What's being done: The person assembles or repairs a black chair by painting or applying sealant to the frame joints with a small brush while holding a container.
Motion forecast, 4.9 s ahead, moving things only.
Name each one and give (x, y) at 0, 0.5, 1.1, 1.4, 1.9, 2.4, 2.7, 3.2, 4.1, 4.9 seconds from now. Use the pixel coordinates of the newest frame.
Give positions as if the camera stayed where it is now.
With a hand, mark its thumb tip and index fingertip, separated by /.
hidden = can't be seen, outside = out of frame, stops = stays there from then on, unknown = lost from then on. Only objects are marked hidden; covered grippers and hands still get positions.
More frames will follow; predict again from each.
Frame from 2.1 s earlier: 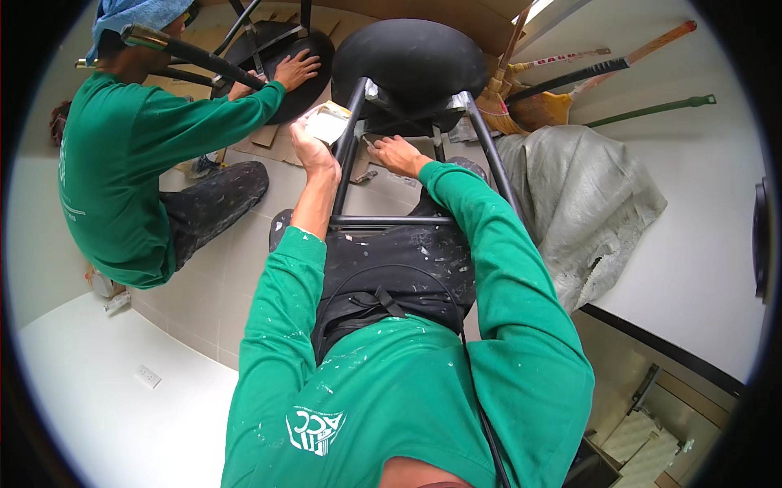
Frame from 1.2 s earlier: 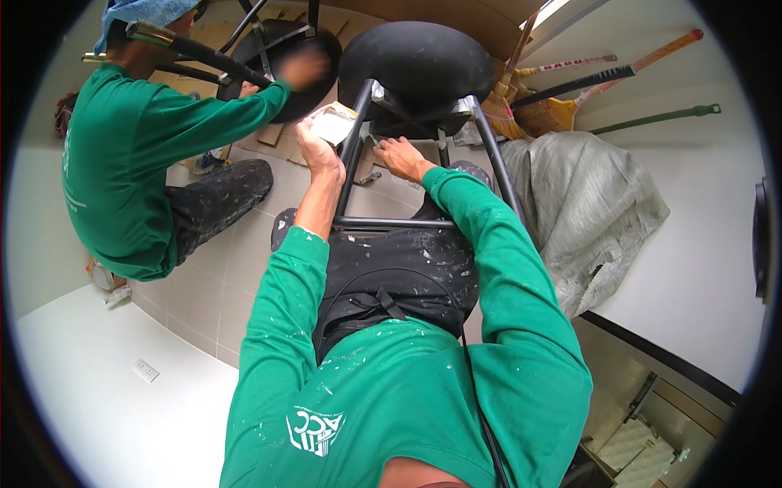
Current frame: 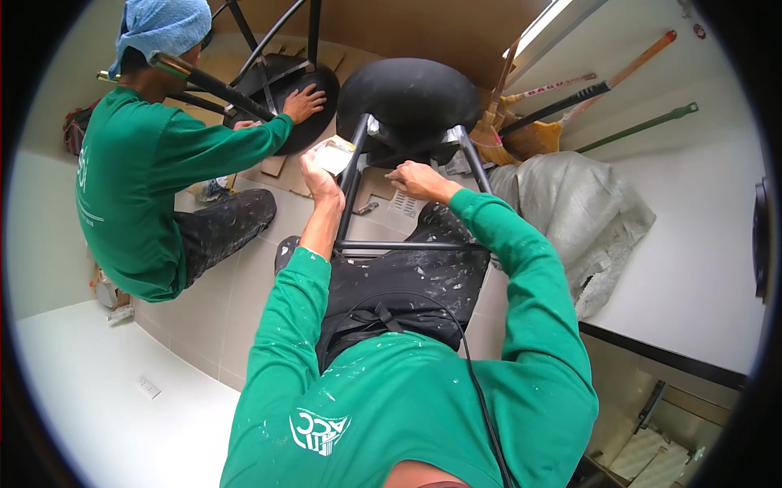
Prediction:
small container of white paint: (332, 156) (372, 160) (238, 268) (220, 328) (225, 314) (241, 312) (231, 274) (240, 259) (284, 196) (308, 177)
small thin paintbrush: (396, 177) (446, 191) (416, 184) (322, 229) (259, 240) (359, 203) (276, 221) (234, 251) (281, 208) (309, 171)
left hand: (309, 150)/(329, 137) (337, 139)/(367, 125) (236, 223)/(257, 200) (224, 289)/(229, 261) (230, 297)/(238, 272) (244, 304)/(247, 292) (234, 261)/(249, 245) (262, 236)/(263, 207) (283, 200)/(285, 185) (316, 184)/(302, 175)
right hand: (398, 183)/(395, 178) (466, 185)/(450, 173) (477, 201)/(459, 173) (406, 216)/(378, 196) (355, 223)/(328, 200) (400, 236)/(379, 207) (353, 234)/(331, 217) (320, 238)/(300, 219) (550, 257)/(571, 233) (540, 290)/(550, 280)

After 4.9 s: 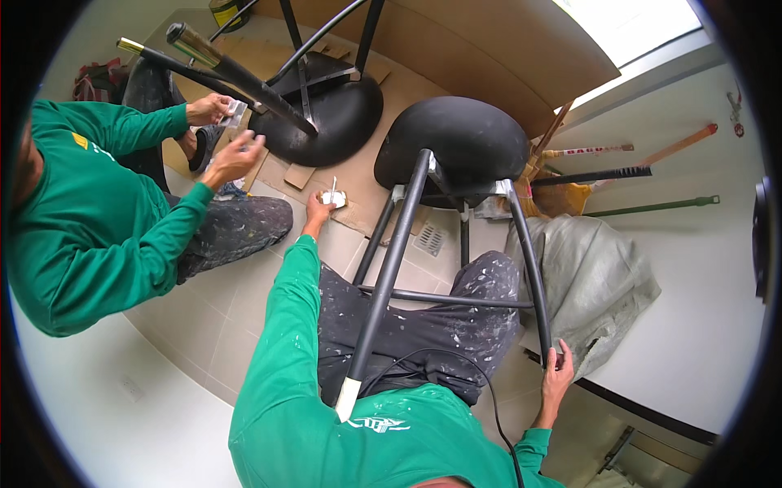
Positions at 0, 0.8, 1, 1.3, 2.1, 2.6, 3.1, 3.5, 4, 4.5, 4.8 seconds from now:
black bar chair: (450, 183) (453, 187) (449, 182) (438, 180) (448, 179) (448, 184) (448, 178) (430, 180) (461, 176) (472, 297) (474, 292)
left hand: (336, 204)/(321, 191) (334, 207)/(311, 189) (329, 203)/(304, 188) (348, 275)/(351, 262) (399, 313)/(387, 303) (401, 331)/(393, 312) (396, 319)/(393, 316) (401, 216)/(391, 227) (429, 213)/(414, 246) outside/(401, 31) (589, 96)/(538, 97)
right hand: (551, 351)/(561, 341) (551, 354)/(560, 346) (545, 350)/(554, 340) (531, 349)/(536, 337) (546, 331)/(549, 313) (546, 327)/(542, 328) (550, 298)/(546, 295) (512, 223)/(504, 233) (547, 232)/(544, 256) (631, 329)/(594, 326) (664, 308)/(630, 299)

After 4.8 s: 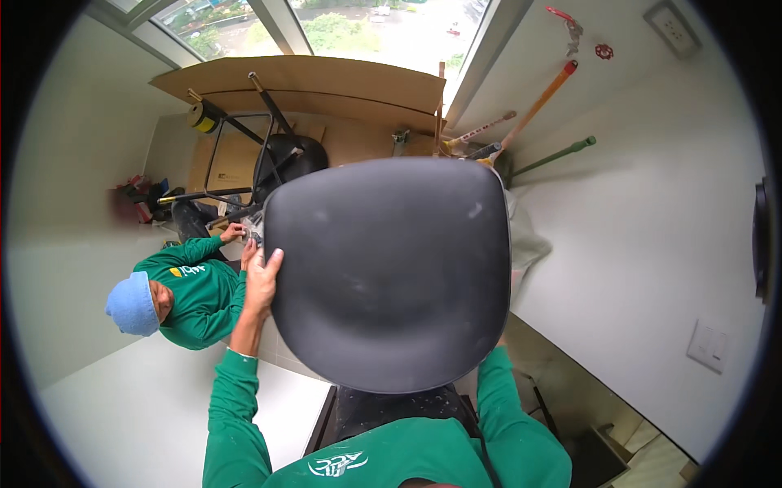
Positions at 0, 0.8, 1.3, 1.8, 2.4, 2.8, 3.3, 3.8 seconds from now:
black bar chair: (386, 274) (354, 322) (355, 349) (374, 363) (396, 373) (407, 386) (437, 408) (462, 425)
left hand: (280, 252)/(285, 243) (249, 322)/(251, 314) (259, 328)/(264, 322) (285, 330)/(291, 322) (327, 321)/(331, 319) (362, 321)/(358, 322) (434, 350)/(431, 345) (491, 373)/(484, 368)
right hand: (508, 273)/(478, 267) (422, 332)/(422, 300) (431, 345)/(424, 328) (461, 348)/(440, 345) (480, 382)/(459, 374) (474, 421)/(459, 406) (475, 442)/(462, 428) (478, 465)/(466, 452)

